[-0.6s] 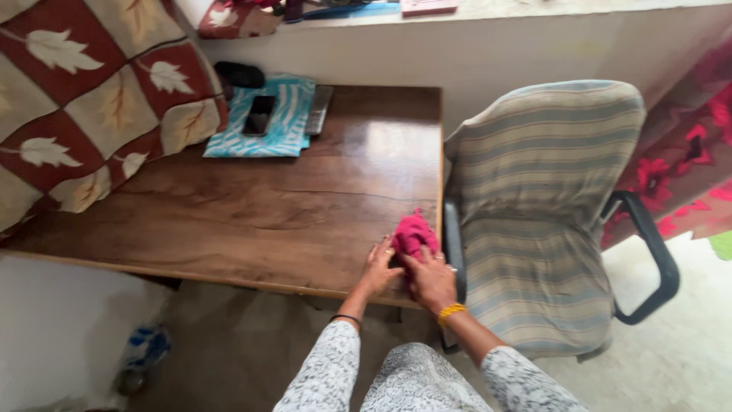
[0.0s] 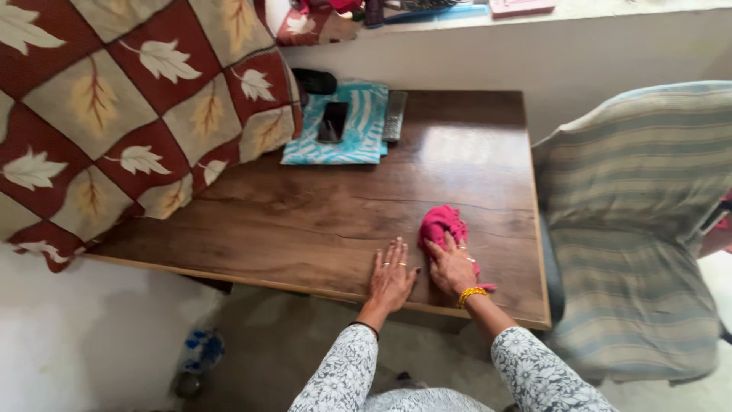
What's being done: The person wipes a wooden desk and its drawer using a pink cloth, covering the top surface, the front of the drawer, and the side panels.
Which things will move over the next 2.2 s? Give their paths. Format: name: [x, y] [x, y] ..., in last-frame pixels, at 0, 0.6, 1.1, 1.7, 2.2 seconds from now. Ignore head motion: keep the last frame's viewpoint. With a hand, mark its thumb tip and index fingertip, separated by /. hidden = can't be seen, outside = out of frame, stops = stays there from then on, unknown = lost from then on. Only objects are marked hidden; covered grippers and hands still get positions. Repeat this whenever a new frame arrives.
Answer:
pink cloth: [441, 229] [369, 252] [358, 233] [283, 237] [256, 195]
left hand: [419, 271]/[408, 243] [306, 251]/[287, 245] [321, 258]/[296, 248] [271, 240]/[255, 236] [235, 229]/[224, 227]
right hand: [433, 262]/[428, 238] [394, 270]/[376, 254] [363, 271]/[349, 238] [299, 274]/[276, 249] [262, 222]/[251, 196]

